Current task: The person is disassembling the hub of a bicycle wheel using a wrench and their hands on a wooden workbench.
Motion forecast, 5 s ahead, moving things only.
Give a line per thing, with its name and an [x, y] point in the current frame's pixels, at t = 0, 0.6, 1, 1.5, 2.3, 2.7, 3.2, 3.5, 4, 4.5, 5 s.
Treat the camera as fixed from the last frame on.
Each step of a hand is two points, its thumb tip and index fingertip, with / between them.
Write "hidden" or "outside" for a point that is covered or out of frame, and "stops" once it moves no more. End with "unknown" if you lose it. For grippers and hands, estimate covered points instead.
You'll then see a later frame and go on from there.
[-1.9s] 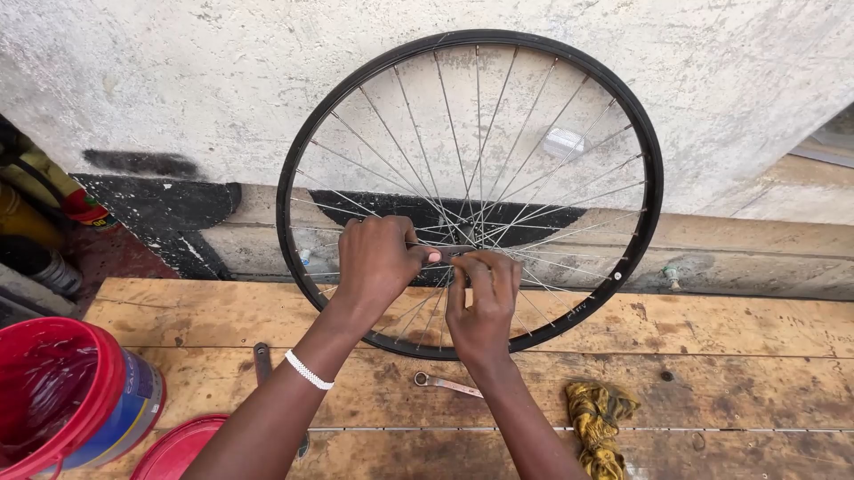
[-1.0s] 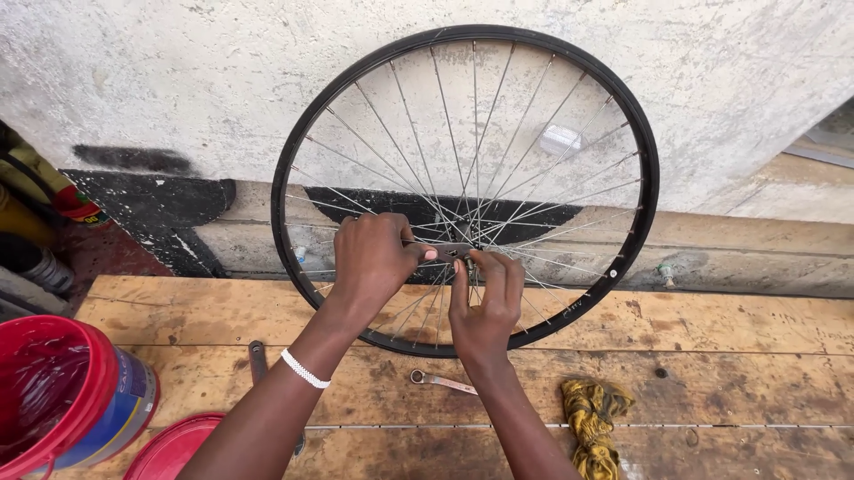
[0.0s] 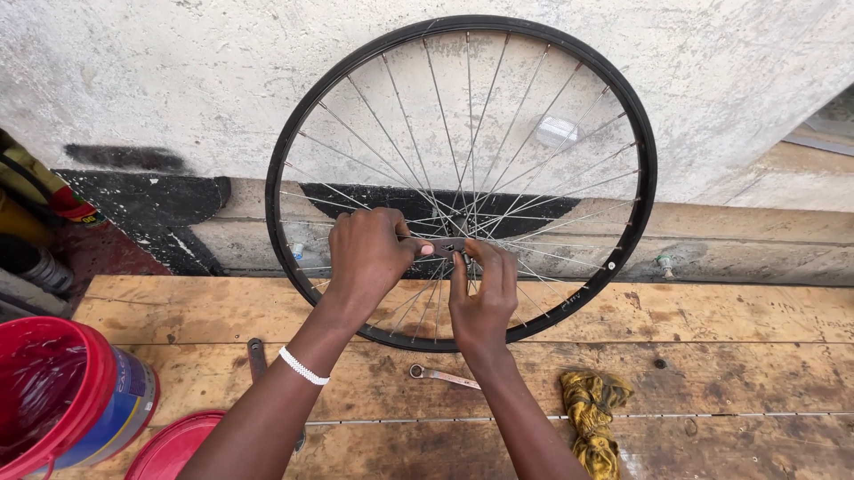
right hand: [464, 256]/[469, 240] [467, 257]/[468, 251] [470, 259]/[461, 251] [469, 261]/[473, 250] [465, 262]/[458, 260] [466, 259]/[463, 256] [467, 261]/[460, 253] [456, 257]/[470, 246] [454, 255]/[461, 249] [455, 267]/[457, 257] [465, 265]/[451, 263]

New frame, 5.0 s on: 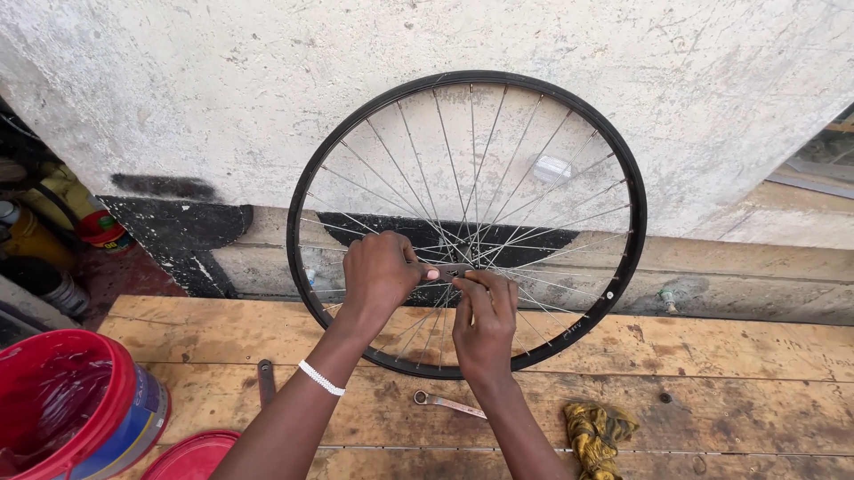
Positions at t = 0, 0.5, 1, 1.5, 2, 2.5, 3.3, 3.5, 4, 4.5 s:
right hand: [470, 285]/[457, 283] [465, 284]/[466, 273] [465, 284]/[478, 278] [467, 280]/[479, 276] [471, 282]/[472, 273] [467, 285]/[470, 275] [468, 281]/[479, 270] [472, 282]/[473, 274] [467, 285]/[472, 277] [464, 281]/[485, 275]

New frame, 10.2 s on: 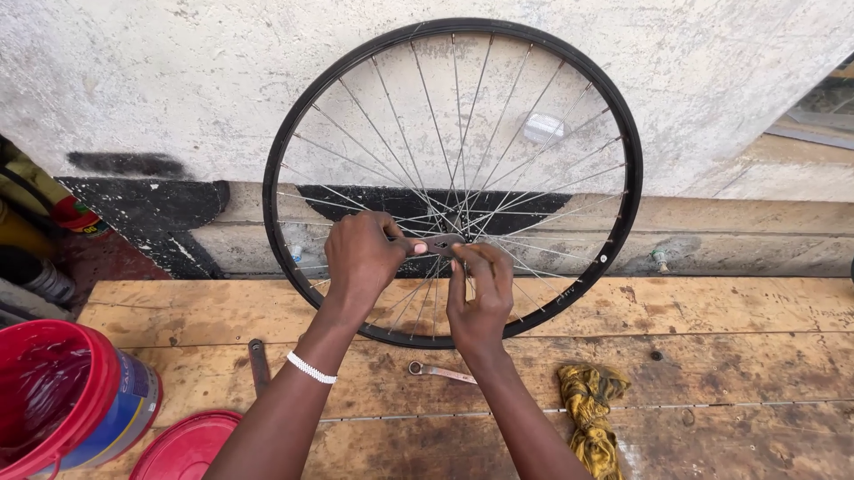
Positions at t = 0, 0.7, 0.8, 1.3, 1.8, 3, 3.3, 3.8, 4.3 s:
right hand: [462, 258]/[457, 245] [461, 258]/[455, 247] [455, 257]/[462, 240] [451, 261]/[463, 233] [461, 257]/[464, 238] [464, 264]/[456, 249] [466, 261]/[449, 259] [459, 256]/[446, 244] [491, 275]/[487, 254]

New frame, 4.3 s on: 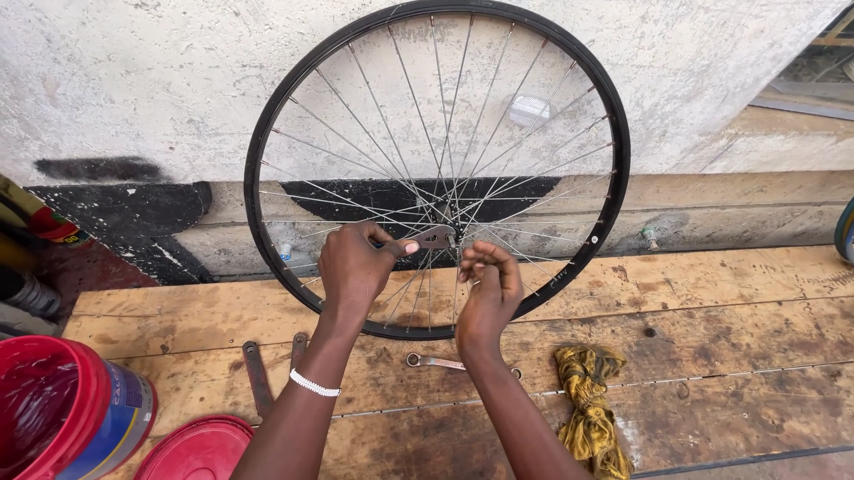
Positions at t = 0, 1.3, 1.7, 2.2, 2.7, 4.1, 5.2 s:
black spoked bicycle wheel: [438, 176] [498, 213] [522, 204] [490, 227] [391, 269] [389, 307] [369, 308]
blue-handled cone wrench: [399, 245] [475, 292] [493, 282] [476, 322] [501, 380] [480, 367] [495, 342]
left hand: [407, 248]/[395, 251] [333, 183]/[380, 194] [498, 218]/[505, 195] [480, 225]/[483, 231] [448, 274]/[459, 265] [434, 305]/[437, 296] [415, 305]/[420, 313]
right hand: [482, 265]/[477, 244] [541, 264]/[522, 276] [561, 260]/[541, 269] [537, 285]/[516, 297] [515, 328]/[500, 336] [478, 332]/[484, 343] [462, 335]/[483, 320]

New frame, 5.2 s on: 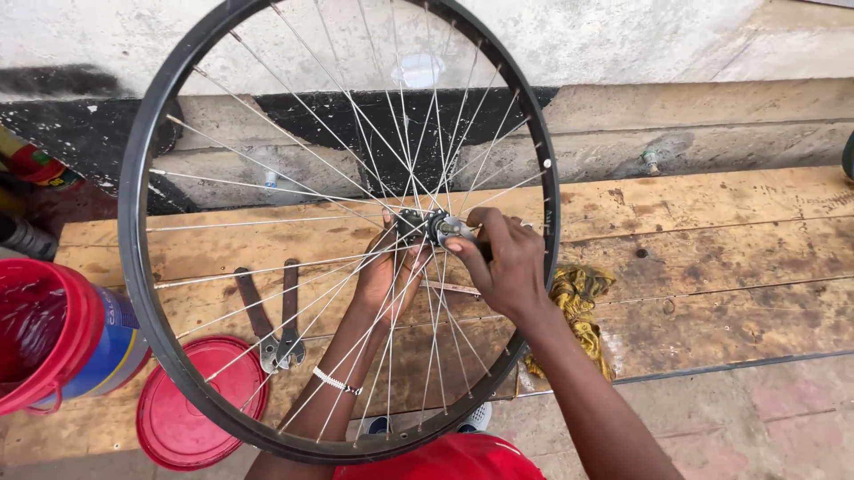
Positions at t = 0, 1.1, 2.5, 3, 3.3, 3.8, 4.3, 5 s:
black spoked bicycle wheel: [354, 220] [332, 226] [351, 220] [354, 215] [352, 223] [383, 242] [375, 162] [394, 102]
blue-handled cone wrench: [482, 245] [467, 256] [538, 254] stops
left hand: [401, 215]/[406, 223] [379, 232]/[385, 220] [398, 215]/[405, 221] [398, 209]/[408, 218] [399, 222]/[409, 228] [425, 245]/[427, 235] [372, 165]/[410, 149] [216, 141]/[199, 98]
right hand: [449, 241]/[470, 227] [478, 241]/[474, 252] [465, 240]/[466, 228] [468, 233]/[472, 226] [462, 243]/[472, 226] [462, 243]/[465, 236] [475, 189]/[473, 185] [437, 156]/[439, 156]

